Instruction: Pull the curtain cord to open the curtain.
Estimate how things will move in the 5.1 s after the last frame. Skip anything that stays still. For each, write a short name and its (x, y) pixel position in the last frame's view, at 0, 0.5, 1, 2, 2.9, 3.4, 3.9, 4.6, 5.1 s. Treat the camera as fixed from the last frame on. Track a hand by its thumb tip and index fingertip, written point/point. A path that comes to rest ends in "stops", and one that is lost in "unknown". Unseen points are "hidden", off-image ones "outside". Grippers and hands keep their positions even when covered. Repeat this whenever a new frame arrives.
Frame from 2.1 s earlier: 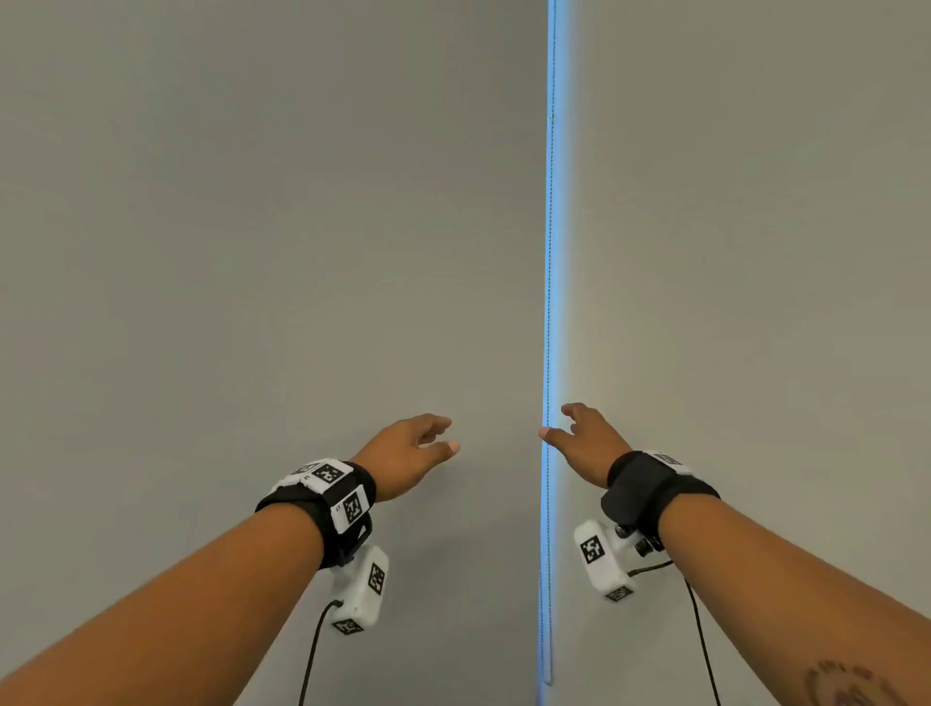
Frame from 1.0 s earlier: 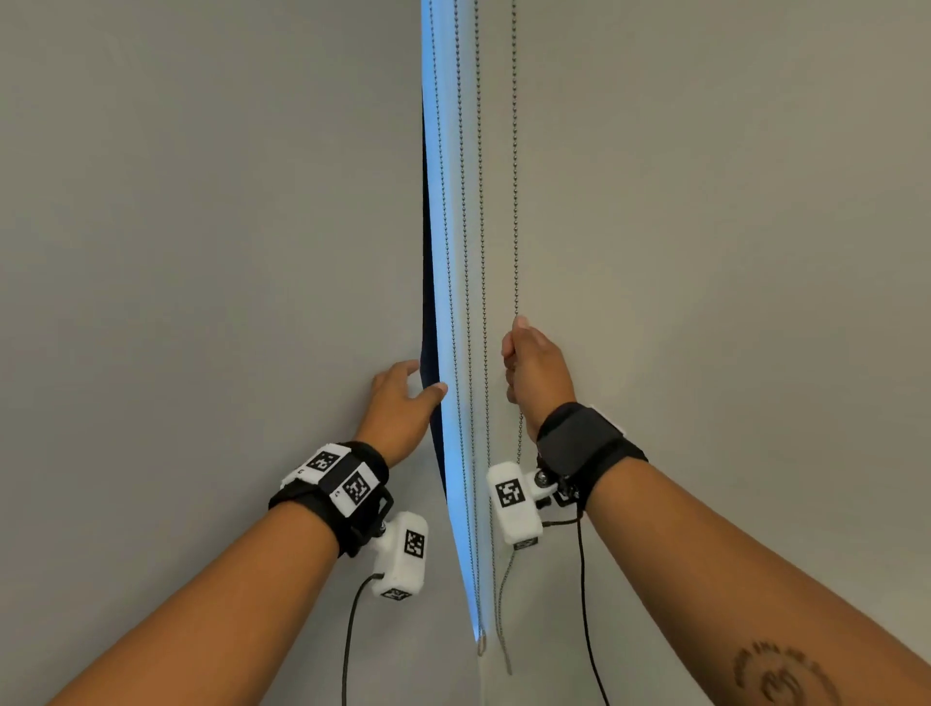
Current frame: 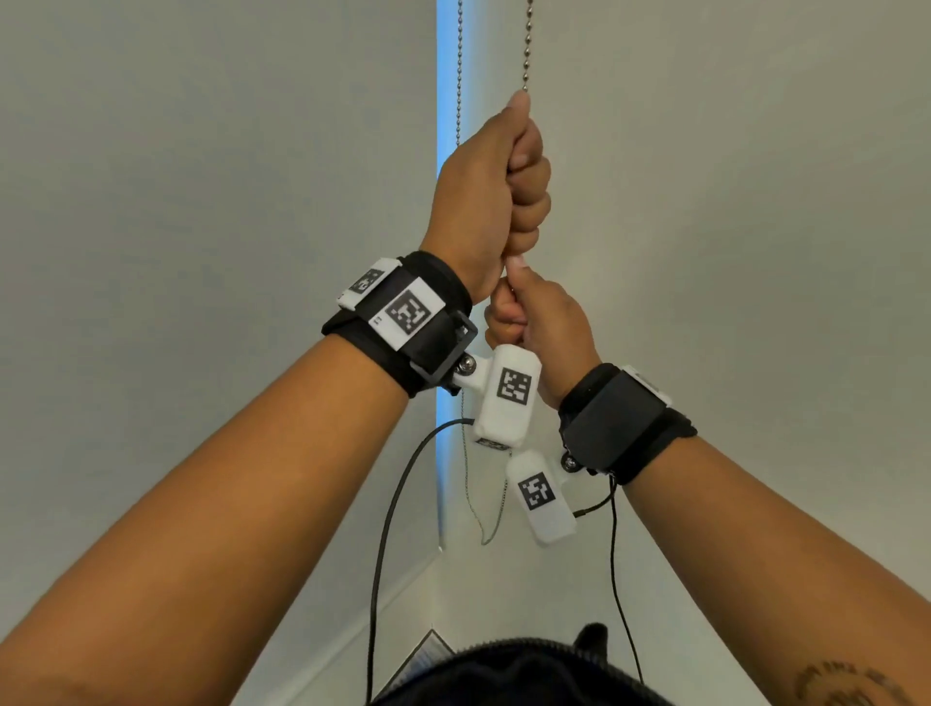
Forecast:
metal bead chain cord: (516, 189) (527, 252) (622, 239) (656, 239) (606, 116) (620, 172) (651, 95) outside (690, 67)
gray roller blind: (218, 284) (192, 350) (188, 361) (240, 304) (175, 195) (186, 176) (157, 95) (101, 76) (91, 9)
left hand: (522, 112)/(509, 172) (504, 257)/(503, 320) (501, 366)/(541, 404) (588, 270)/(609, 335) (576, 156)/(568, 211) (590, 219)/(607, 242) outside/(683, 20) (636, 28)/(635, 97) (555, 85)/(603, 124)
right hand: (506, 260)/(527, 317) (581, 178)/(512, 205) (615, 193)/(621, 287) (685, 36)/(608, 94) (568, 293)/(567, 323) outside/(641, 1) (634, 80)/(653, 177) outside outside

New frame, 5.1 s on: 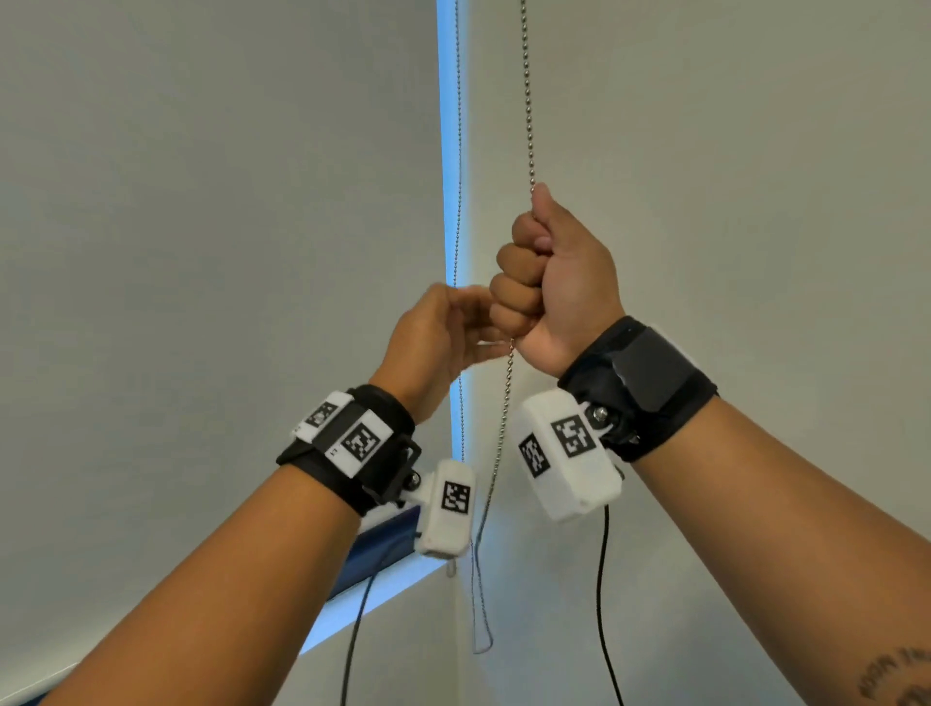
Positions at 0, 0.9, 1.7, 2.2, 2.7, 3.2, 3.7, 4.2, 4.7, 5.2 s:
metal bead chain cord: (521, 298) (494, 268) (521, 282) (484, 279) (519, 269) (511, 271) (482, 243) (509, 253) (498, 211) (494, 160)
gray roller blind: (218, 298) (234, 275) (242, 242) (241, 212) (242, 196) (236, 179) (210, 134) (212, 106) (189, 54) outside
left hand: (459, 302)/(507, 316) (492, 280)/(484, 331) (478, 260)/(529, 278) (484, 241)/(470, 276) (505, 289)/(489, 325) (469, 238)/(523, 255) (485, 174)/(471, 226) (503, 270)/(489, 296) (482, 113)/(525, 172) (492, 106)/(490, 143)
right hand: (540, 192)/(551, 251) (535, 181)/(485, 212) (532, 219)/(544, 270) (520, 356)/(492, 361) (525, 138)/(527, 190) (528, 186)/(538, 241) (499, 316)/(484, 329) (518, 121)/(516, 158) (509, 159)/(522, 200) (478, 242)/(480, 271)

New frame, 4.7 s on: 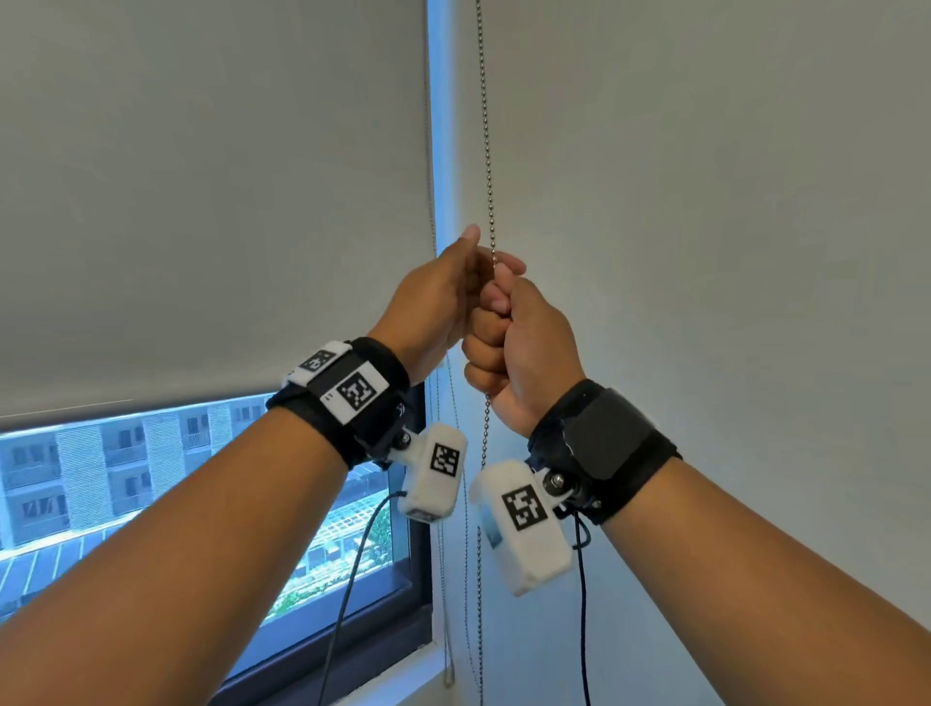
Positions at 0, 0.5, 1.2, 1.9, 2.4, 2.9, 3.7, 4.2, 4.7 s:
metal bead chain cord: (490, 320) (486, 275) (494, 231) (477, 200) (487, 166) (501, 193) (473, 144) (484, 144) (488, 121)
gray roller blind: (215, 199) (181, 147) (174, 60) (178, 23) (191, 11) outside outside outside outside
left hand: (475, 234)/(515, 282) (483, 228)/(482, 261) (480, 277)/(496, 309) (477, 143)/(479, 171) (498, 184)/(499, 219) (454, 131)/(494, 169) (471, 159)/(474, 177) (491, 178)/(500, 206) (458, 82)/(491, 135)
right hand: (500, 273)/(513, 312) (473, 346)/(474, 375) (502, 147)/(511, 175) (481, 260)/(479, 287) (500, 53)/(463, 103) (501, 85)/(509, 92) (484, 248)/(483, 273) (486, 58)/(466, 84) (486, 98)/(498, 111)

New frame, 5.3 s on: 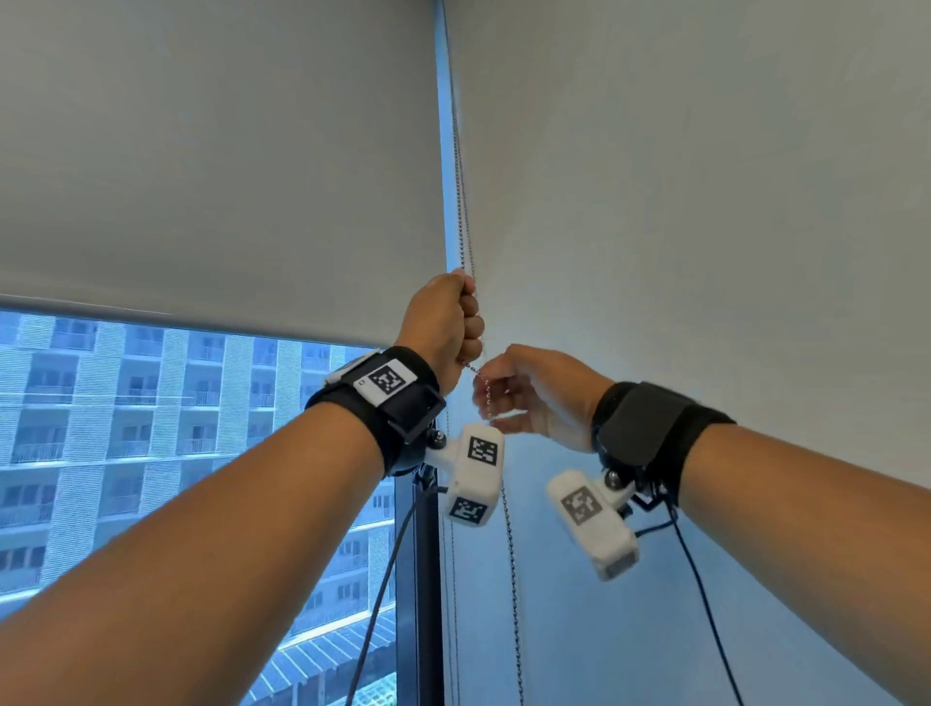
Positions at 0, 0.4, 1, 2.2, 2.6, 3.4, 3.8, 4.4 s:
metal bead chain cord: (471, 364) (483, 305) (500, 348) (490, 304) (504, 361) (473, 296) (468, 269) (479, 261)
gray roller blind: (221, 164) (224, 179) (261, 164) (276, 161) (296, 147) (227, 56) (214, 20) outside
left hand: (462, 290)/(466, 294) (489, 323)/(495, 334) (472, 278)/(498, 314) (498, 308)/(509, 320) (452, 300)/(488, 328) (472, 272)/(476, 288) (477, 285)/(479, 303) (455, 199)/(481, 237)
right hand: (485, 375)/(475, 389) (483, 237)/(461, 265) (494, 295)/(493, 314) (499, 230)/(483, 248) (488, 270)/(487, 282) (509, 298)/(499, 330) (475, 207)/(461, 231) (475, 256)/(469, 261)

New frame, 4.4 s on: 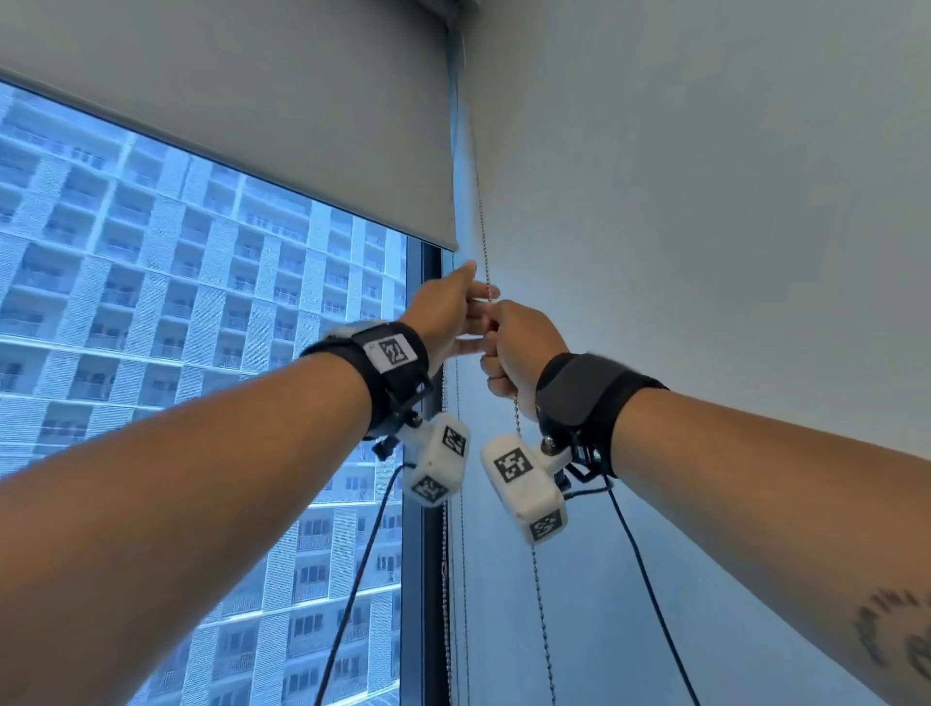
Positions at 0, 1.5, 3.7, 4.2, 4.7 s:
metal bead chain cord: (496, 328) (494, 309) (504, 319) (490, 327) (472, 326)
gray roller blind: (255, 87) (288, 45) (369, 49) (371, 71) (369, 91)
left hand: (472, 266)/(497, 302) (453, 280)/(485, 318) (497, 282)/(516, 284) (488, 335)/(506, 334) (476, 343)/(491, 355)
right hand: (492, 322)/(486, 327) (486, 288)/(493, 288) (503, 326)/(496, 334) (519, 295)/(509, 309) (479, 287)/(466, 300)

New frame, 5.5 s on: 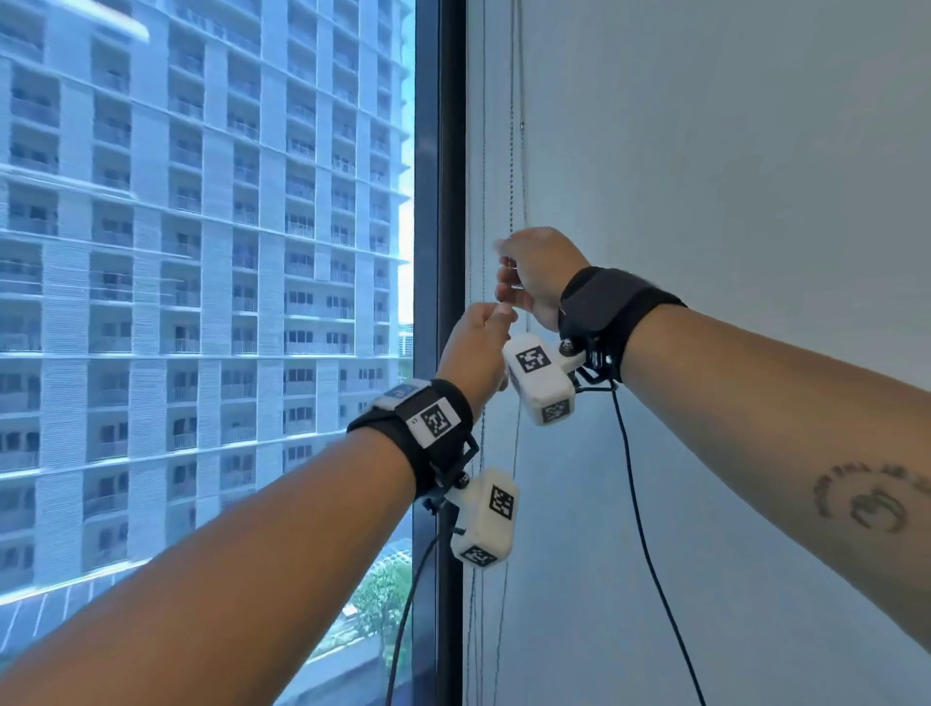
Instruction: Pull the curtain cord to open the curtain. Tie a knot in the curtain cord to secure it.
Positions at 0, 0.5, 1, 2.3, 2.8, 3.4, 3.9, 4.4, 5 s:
metal bead chain cord: (511, 298) (499, 391) (497, 465) (461, 657) (443, 557) (412, 607) (398, 624) (393, 614) (415, 607)
left hand: (502, 303)/(515, 321) (518, 417)/(485, 403) (514, 471)/(509, 503) (504, 671)/(468, 688) (411, 598)/(398, 615) (420, 667)/(412, 614) (400, 666)/(400, 614) (392, 631)/(403, 655) (399, 636)/(398, 656)
right hand: (504, 254)/(501, 256) (500, 356)/(526, 327) (492, 395)/(481, 411) (490, 687)/outside (468, 538)/(463, 556) (431, 586)/(419, 608) (394, 644)/(382, 656) (390, 635)/(385, 625) (422, 640)/(408, 638)

